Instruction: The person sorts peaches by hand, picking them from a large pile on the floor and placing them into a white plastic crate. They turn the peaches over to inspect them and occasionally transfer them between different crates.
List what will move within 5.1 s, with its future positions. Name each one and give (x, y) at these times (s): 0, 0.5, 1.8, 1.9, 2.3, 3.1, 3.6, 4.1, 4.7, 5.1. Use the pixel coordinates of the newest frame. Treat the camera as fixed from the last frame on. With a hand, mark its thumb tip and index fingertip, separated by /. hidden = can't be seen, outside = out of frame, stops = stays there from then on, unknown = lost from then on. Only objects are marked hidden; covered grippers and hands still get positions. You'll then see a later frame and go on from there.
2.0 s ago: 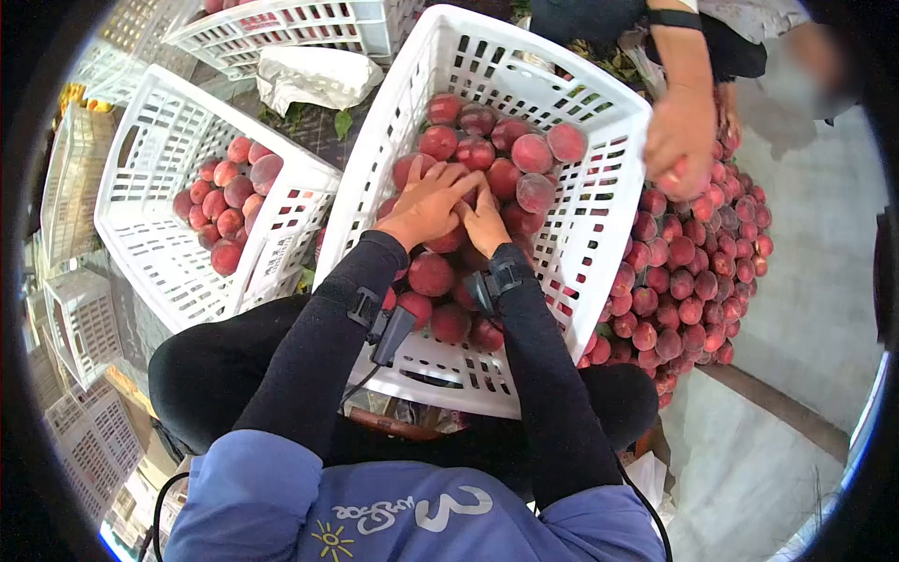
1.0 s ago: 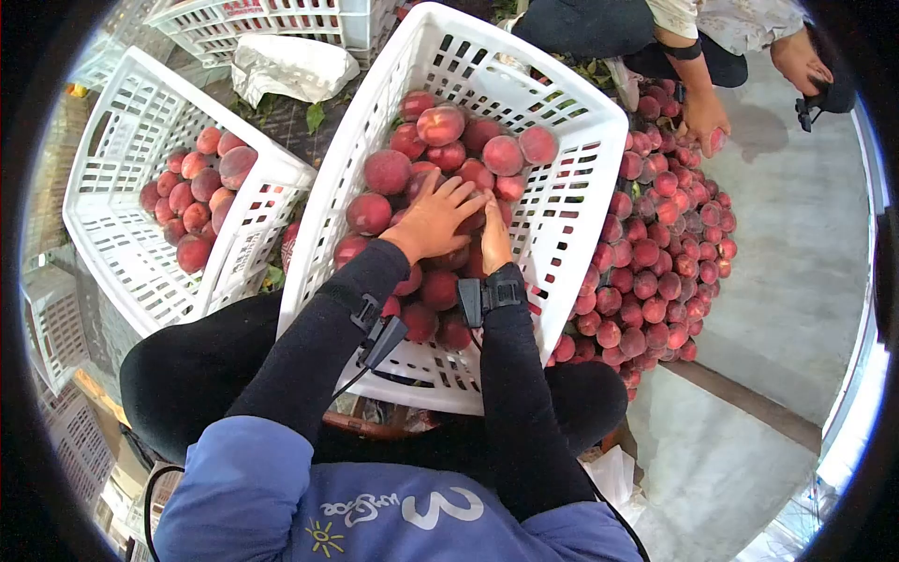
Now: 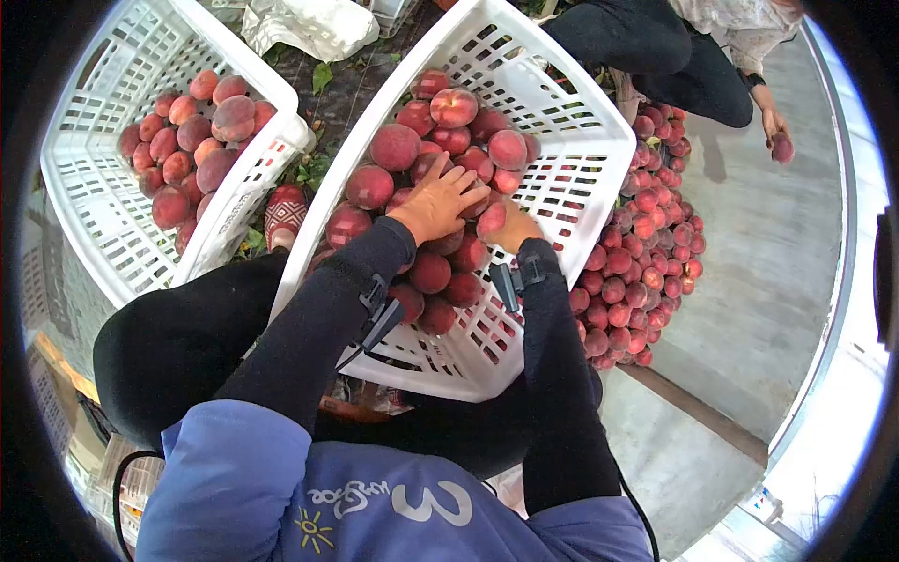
pink-red peach: (507, 149) (506, 145) (502, 142) (497, 141) (442, 131) hidden hidden hidden hidden hidden
dark purplish peach: hidden hidden hidden hidden hidden (497, 135) (490, 149) (482, 152) (566, 205) (533, 333)
left hand: (462, 222)/(487, 191) (467, 222)/(487, 191) (461, 98)/(474, 86) (440, 114)/(447, 104) (420, 121)/(447, 98) (445, 154)/(478, 131) (453, 155)/(478, 134) (454, 158)/(479, 132) (570, 246)/(606, 173) (544, 403)/(599, 294)
right hand: (485, 238)/(507, 202) (486, 155)/(511, 127) (495, 151)/(524, 133) (490, 148)/(518, 129) (443, 133)/(470, 125) (484, 138)/(499, 122) (480, 153)/(502, 146) (470, 150)/(484, 145) (606, 196)/(530, 184) (623, 320)/(551, 261)

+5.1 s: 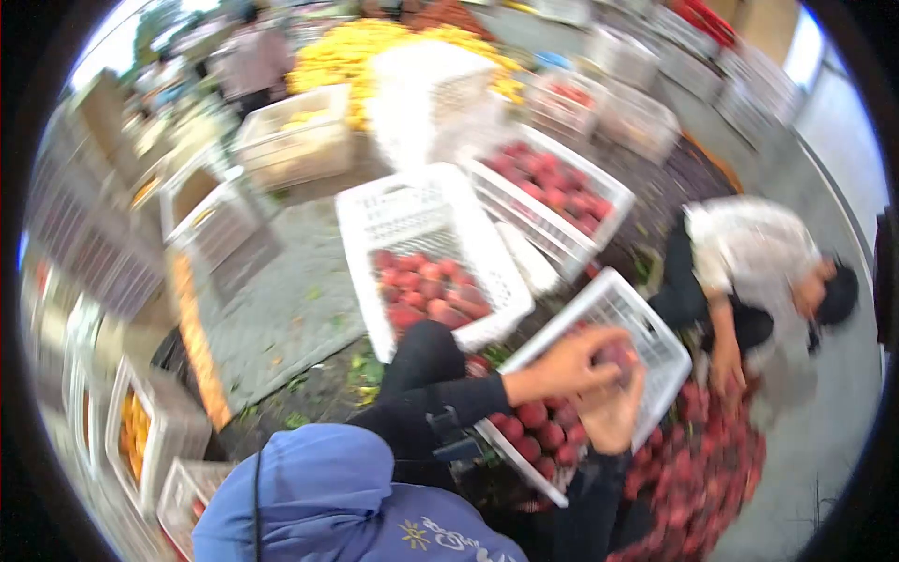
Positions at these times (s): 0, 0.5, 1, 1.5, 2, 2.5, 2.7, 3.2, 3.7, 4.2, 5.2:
dark purplish peach: (612, 358) (590, 368) (580, 347) (526, 258) (633, 366) (601, 367) hidden hidden hidden hidden hidden
red peach: hidden hidden hidden hidden hidden hidden hidden (676, 526) (653, 534) (669, 391) hidden
left hand: (615, 372)/(626, 334) (575, 409)/(607, 341) (568, 371)/(611, 332) (525, 246)/(532, 239) (633, 338)/(642, 326) (592, 367)/(610, 354) (590, 388)/(612, 371) (593, 385)/(612, 370) (589, 385)/(599, 374) (596, 387)/(612, 370) (601, 383)/(614, 369)
right hand: (644, 367)/(619, 343) (633, 354)/(588, 344) (621, 346)/(558, 345) (612, 365)/(582, 353) (647, 362)/(637, 357) (598, 375)/(609, 366) (611, 369)/(613, 378) (695, 516)/(700, 514) (647, 528)/(664, 535) (662, 397)/(676, 380) (675, 492)/(676, 487)

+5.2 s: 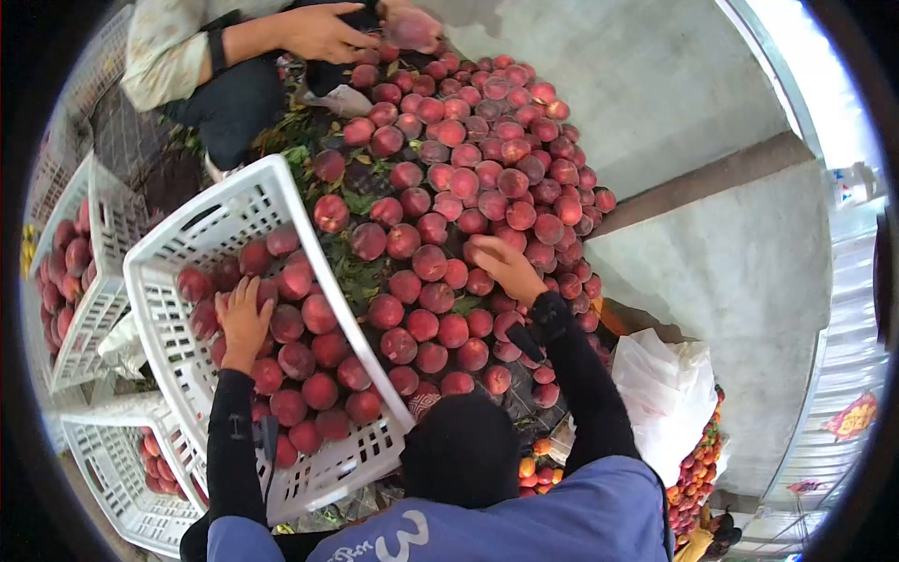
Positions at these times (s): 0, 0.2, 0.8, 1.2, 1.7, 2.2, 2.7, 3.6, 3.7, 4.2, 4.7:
bright red peach: hidden (518, 239) (451, 230) (244, 276) (216, 268) hidden hidden hidden hidden hidden hidden
dusky red peach: hidden hidden hidden hidden (503, 259) (513, 219) (343, 317) hidden hidden hidden hidden
left hand: (267, 303)/(255, 276) (264, 294)/(253, 271) (394, 302)/(376, 252) (264, 284)/(224, 262) (221, 272)/(204, 255) (266, 292)/(237, 260) (367, 336)/(321, 284) (302, 264)/(290, 236) (280, 262)/(267, 243) (277, 269)/(278, 236) (258, 246)/(257, 229)
right hand: (477, 256)/(473, 241) (511, 240)/(531, 220) (467, 225)/(444, 222) (405, 289)/(388, 253) (481, 271)/(497, 248) (523, 211)/(517, 207) (398, 333)/(369, 269) (403, 251)/(368, 253) (421, 244)/(376, 248) (417, 257)/(383, 261) (413, 263)/(378, 269)

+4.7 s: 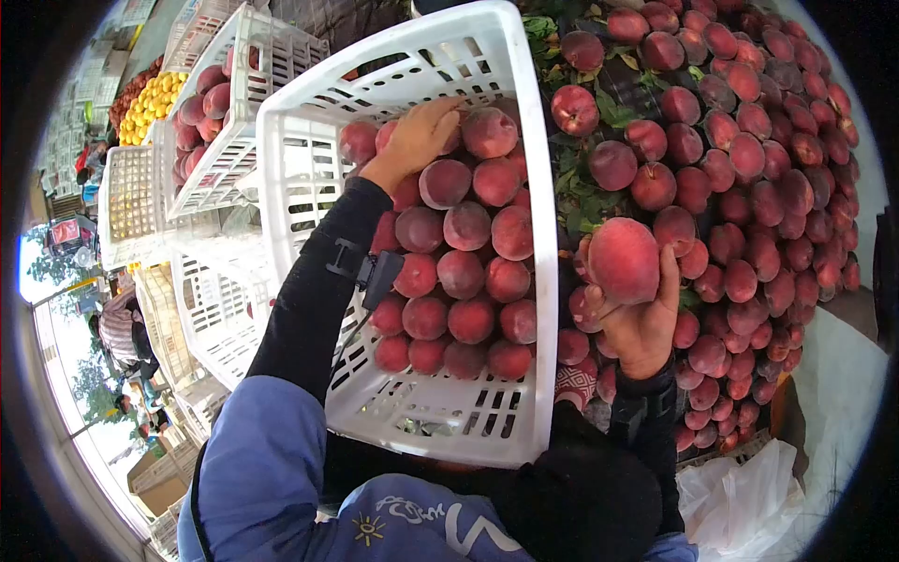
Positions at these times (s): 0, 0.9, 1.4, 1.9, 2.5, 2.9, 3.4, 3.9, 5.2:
large pink-red peach: (624, 260) (361, 363) (387, 347) hidden hidden hidden hidden hidden hidden
red and yellow peach: hidden hidden hidden hidden hidden (741, 280) (657, 436) (385, 384) (439, 361)
left hand: (458, 120)/(463, 98) (362, 377)/(384, 330) (399, 380)/(412, 346) (441, 394)/(440, 341) (497, 375)/(507, 334) (460, 337)/(458, 289) (657, 512)/(671, 382) (393, 417)/(368, 365) (433, 396)/(440, 353)
right hand: (672, 246)/(622, 225) (323, 525)/(332, 380) (681, 471)/(676, 453) (693, 348)/(691, 327) (651, 392)/(659, 379) (723, 286)/(754, 264) (642, 435)/(688, 458) (667, 412)/(705, 370) (638, 441)/(657, 411)

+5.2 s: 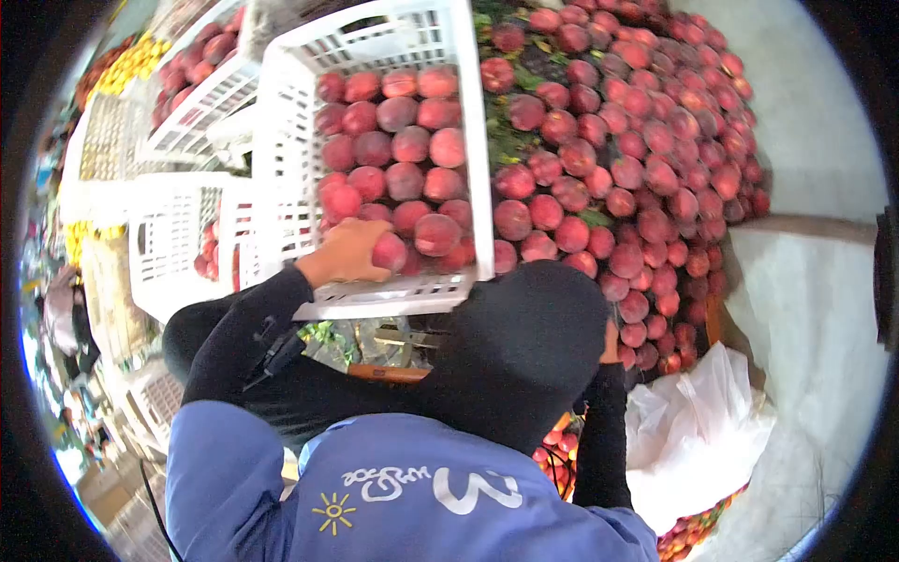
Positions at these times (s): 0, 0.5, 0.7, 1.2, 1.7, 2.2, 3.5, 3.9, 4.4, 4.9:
red and yellow peach: (386, 253) (387, 238) (387, 243) (387, 234) (384, 243) stops
pink-red peach: hidden hidden hidden (596, 180) (574, 134) (424, 187) hidden (439, 178) stops
large dusky red peach: hidden hidden hidden hidden hidden hidden (579, 169) (537, 168) (514, 145) (514, 145)
small red peach: hidden hidden hidden hidden hidden hidden hidden hidden (631, 197) (612, 179)
left hand: (383, 275)/(389, 236) (394, 260)/(406, 216) (393, 264)/(408, 224) (388, 249)/(392, 225) (396, 211)/(390, 164) (411, 209)/(404, 153) (469, 148)/(476, 127) (562, 144)/(539, 117) (558, 183)/(565, 134) (562, 183)/(564, 140)
right hand: (578, 316)/(588, 282) (560, 310)/(573, 281) (570, 251)/(586, 226) (584, 185)/(597, 166) (573, 150)/(586, 106) (437, 181)/(412, 160) (579, 158)/(600, 148) (570, 156)/(563, 118) (582, 170)/(606, 158) (593, 189)/(624, 171)

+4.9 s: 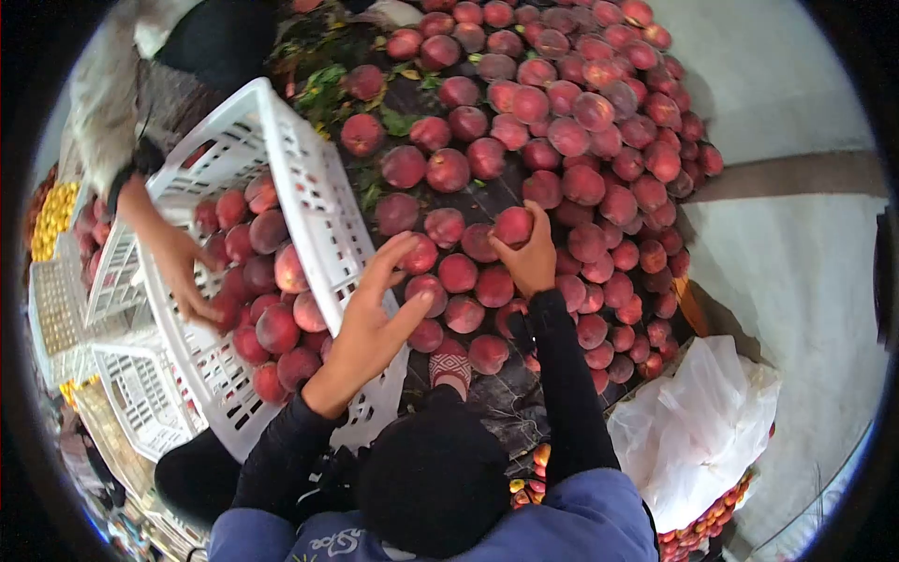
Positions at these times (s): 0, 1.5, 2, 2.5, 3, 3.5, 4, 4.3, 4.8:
red peach: hidden hidden (613, 200) (506, 230) (529, 228) stops
bright red peach: hidden hidden hidden (604, 266) (595, 260) (520, 264) (201, 272) (211, 263) (216, 261)
left hand: (424, 298)/(412, 241) (281, 292)/(265, 257) (244, 275)/(232, 245) (420, 294)/(427, 259) (428, 285)/(431, 256) (456, 327)/(435, 258) (231, 278)/(188, 251) (230, 265)/(201, 246) (227, 269)/(202, 239)
right hand: (496, 242)/(528, 205) (474, 355)/(491, 311) (606, 202)/(637, 194) (511, 231)/(534, 217) (578, 267)/(611, 254) (536, 283)/(518, 233) (415, 324)/(407, 261) (448, 326)/(440, 287) (519, 296)/(532, 277)

